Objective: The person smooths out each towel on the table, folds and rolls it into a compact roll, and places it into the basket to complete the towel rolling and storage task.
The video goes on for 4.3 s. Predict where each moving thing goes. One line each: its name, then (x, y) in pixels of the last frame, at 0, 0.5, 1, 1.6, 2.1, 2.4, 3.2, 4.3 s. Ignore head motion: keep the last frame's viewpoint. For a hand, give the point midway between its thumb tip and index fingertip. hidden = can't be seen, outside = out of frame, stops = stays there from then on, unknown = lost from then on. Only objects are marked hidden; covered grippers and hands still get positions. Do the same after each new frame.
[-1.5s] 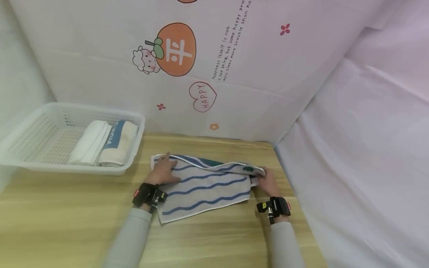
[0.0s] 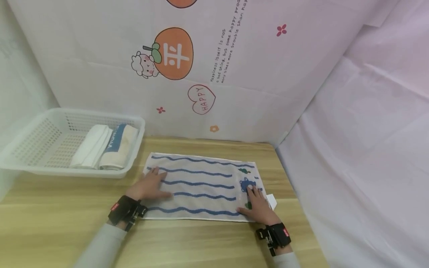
blue wavy-striped towel: (204, 188) (205, 189) (204, 192) (206, 189) (207, 174) (206, 182) (206, 184) (205, 186)
left hand: (174, 182) (172, 154) (165, 161) (164, 149) (165, 140) (161, 164) (152, 193) (162, 196)
right hand: (246, 197) (249, 166) (244, 169) (256, 165) (263, 157) (263, 178) (265, 202) (241, 190)

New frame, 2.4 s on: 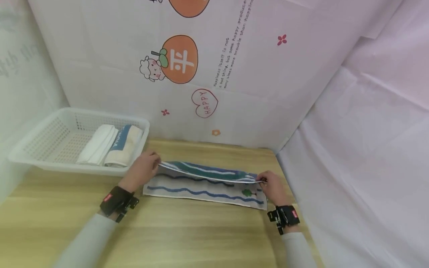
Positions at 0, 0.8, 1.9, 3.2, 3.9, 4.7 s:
blue wavy-striped towel: (207, 183) (206, 185) (206, 187) (206, 179) (217, 183) (216, 184)
left hand: (163, 164) (154, 192) (164, 195) (171, 171) (177, 177) (177, 178)
right hand: (263, 181) (265, 205) (241, 193) (244, 183) unknown

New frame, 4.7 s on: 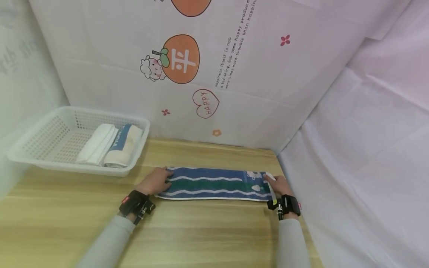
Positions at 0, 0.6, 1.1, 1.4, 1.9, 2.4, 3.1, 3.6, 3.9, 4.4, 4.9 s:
blue wavy-striped towel: (216, 185) (218, 184) (211, 183) (203, 184) (195, 176) (191, 176) (187, 185) (186, 181) (187, 177) stops
left hand: (176, 178) (182, 176) (197, 164) (208, 164) (195, 170) (177, 169) (184, 191) (185, 179) (186, 171) (187, 177) (185, 199)
right hand: (272, 182) (274, 174) (253, 161) (221, 158) (188, 174) (212, 173) (210, 189) (202, 202) (195, 205) (193, 206) (190, 196)

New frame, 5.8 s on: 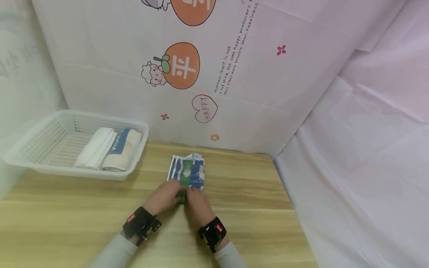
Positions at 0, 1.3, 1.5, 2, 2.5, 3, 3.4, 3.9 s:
blue wavy-striped towel: (186, 176) (184, 183) (184, 182) (185, 178) (185, 177) (184, 178) (184, 189) (185, 186)
left hand: (188, 198) (186, 198) (184, 195) (188, 192) (188, 181) (188, 186) (183, 191) (190, 182)
right hand: (192, 197) (189, 196) (190, 195) (191, 192) (191, 186) (191, 186) (190, 193) (190, 188)

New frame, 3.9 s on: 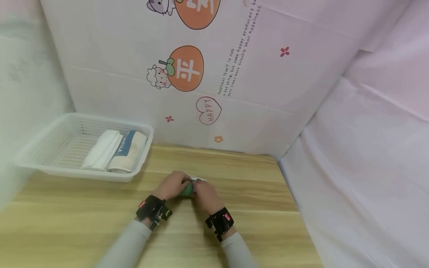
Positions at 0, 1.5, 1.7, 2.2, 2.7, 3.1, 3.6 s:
blue wavy-striped towel: (190, 188) (190, 189) (190, 189) (189, 185) (157, 154) (114, 137) (82, 122)
left hand: (195, 184) (194, 189) (193, 189) (191, 186) (154, 159) (111, 143) (85, 129)
right hand: (195, 189) (196, 189) (196, 189) (194, 183) (166, 153) (141, 151) (139, 160)

